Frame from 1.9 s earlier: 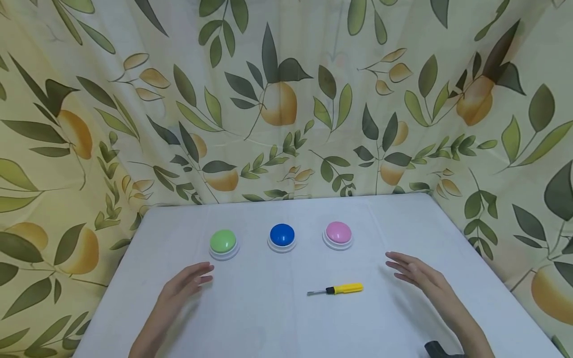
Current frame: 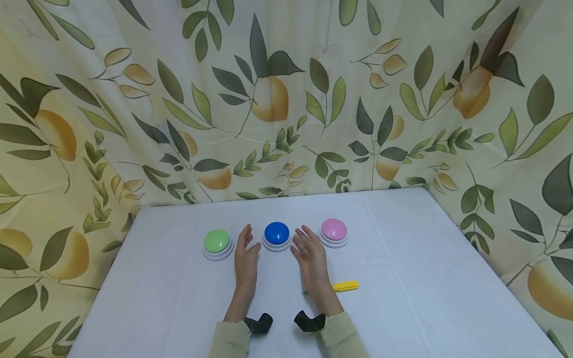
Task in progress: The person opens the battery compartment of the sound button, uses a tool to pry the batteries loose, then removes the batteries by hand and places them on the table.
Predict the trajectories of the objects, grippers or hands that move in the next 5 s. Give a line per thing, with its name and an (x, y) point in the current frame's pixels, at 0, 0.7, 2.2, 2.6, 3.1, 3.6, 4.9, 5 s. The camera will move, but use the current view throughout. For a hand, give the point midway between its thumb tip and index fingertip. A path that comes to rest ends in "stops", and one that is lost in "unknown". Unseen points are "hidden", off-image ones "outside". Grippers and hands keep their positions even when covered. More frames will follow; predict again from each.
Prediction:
blue and white sound button: (277, 236) (276, 236) (269, 233) (266, 236) (264, 237) (264, 236) (261, 243) (261, 243)
left hand: (264, 232) (277, 238) (276, 229) (273, 230) (271, 230) (268, 225) (270, 241) (270, 241)
right hand: (315, 231) (302, 235) (294, 234) (285, 235) (282, 238) (280, 240) stops

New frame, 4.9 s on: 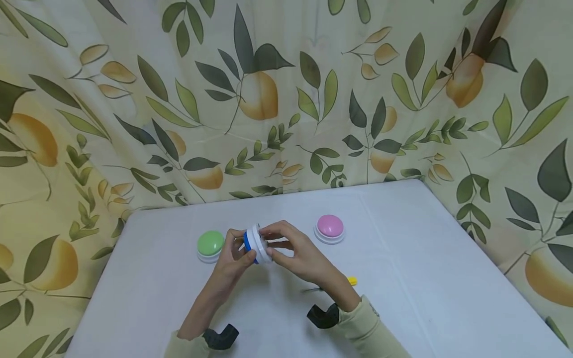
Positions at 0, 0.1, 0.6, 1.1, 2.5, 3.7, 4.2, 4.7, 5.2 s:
white battery cover: hidden hidden (264, 244) (267, 241) (276, 244) (292, 250) stops
right hand: (272, 242) (272, 242) (273, 240) (276, 232) (287, 235) (306, 243) (305, 241) (288, 230) (275, 233)

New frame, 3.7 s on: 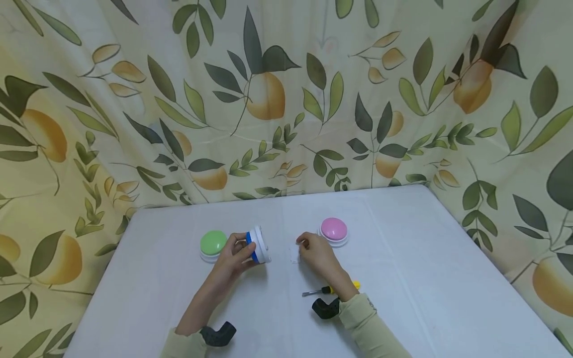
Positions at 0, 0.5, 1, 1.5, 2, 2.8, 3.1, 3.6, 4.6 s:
blue and white sound button: (258, 245) (260, 247) (262, 247) (264, 247) (265, 248) (263, 248) (261, 246) (261, 247) (250, 259)
left hand: (264, 240) (267, 241) (268, 241) (271, 241) (273, 243) (270, 242) (268, 241) (268, 242) (255, 252)
right hand: (309, 245) (308, 244) (291, 232) (278, 234) (279, 234) (283, 243) (292, 261) (304, 278) (307, 277)

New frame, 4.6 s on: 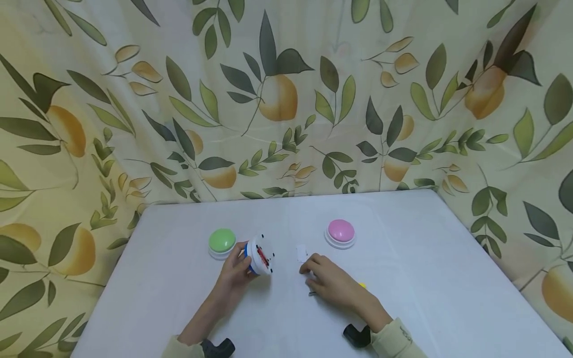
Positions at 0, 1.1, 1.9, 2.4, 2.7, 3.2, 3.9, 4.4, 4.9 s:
blue and white sound button: (259, 257) (262, 263) (261, 243) (270, 234) (272, 235) (275, 242) (267, 231) (263, 222) (255, 216)
yellow-handled screwdriver: (361, 285) (336, 284) (317, 245) (336, 220) (333, 215) (335, 213) (330, 223) (331, 231) (313, 229)
red and black battery: (264, 257) (261, 263) (261, 245) (269, 235) (269, 234) (271, 241) (266, 233) (262, 224) (252, 217)
left hand: (264, 251) (263, 251) (264, 233) (273, 222) (273, 220) (276, 226) (268, 220) (262, 214) (252, 210)
right hand: (314, 277) (343, 290) (314, 254) (318, 234) (313, 234) (309, 238) (304, 248) (304, 243) (296, 236)

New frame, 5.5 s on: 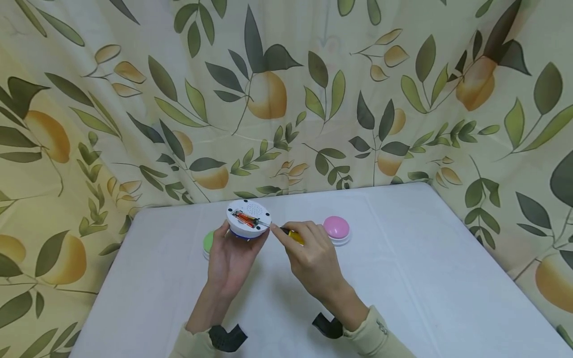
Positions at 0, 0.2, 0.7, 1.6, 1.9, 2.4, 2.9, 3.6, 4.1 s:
blue and white sound button: (249, 218) (257, 222) (257, 223) (279, 238) (290, 247) (292, 257) (286, 260) (285, 258) (283, 258)
yellow-handled screwdriver: (291, 234) (291, 234) (298, 232) (305, 230) (307, 227) (316, 218) (308, 226) (302, 227) (310, 223)
red and black battery: (248, 218) (258, 216) (258, 222) (277, 236) (287, 247) (288, 253) (282, 255) stops
left hand: (247, 213) (255, 216) (258, 217) (279, 226) (293, 233) (302, 243) (300, 246) (298, 247) (295, 245)
right hand: (287, 235) (286, 235) (292, 235) (317, 233) (322, 228) (318, 229) (319, 226) (312, 228) (308, 224)

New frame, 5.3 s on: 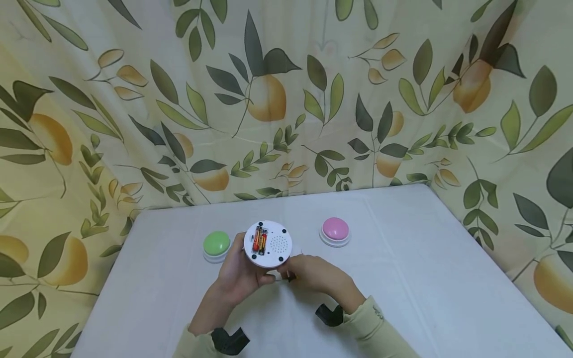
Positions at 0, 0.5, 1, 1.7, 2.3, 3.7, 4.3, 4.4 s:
blue and white sound button: (268, 244) (267, 239) (263, 235) (264, 236) (268, 238) (265, 234) (258, 231) (258, 231)
red and black battery: (262, 242) (263, 238) (260, 236) (262, 239) (269, 242) (284, 237) (295, 237) (296, 238)
left hand: (274, 231) (270, 228) (264, 226) (261, 228) (266, 231) (261, 228) (255, 225) (254, 225)
right hand: (297, 282) (296, 285) (292, 271) (296, 227) (290, 234) (294, 240) (303, 238) (304, 239)

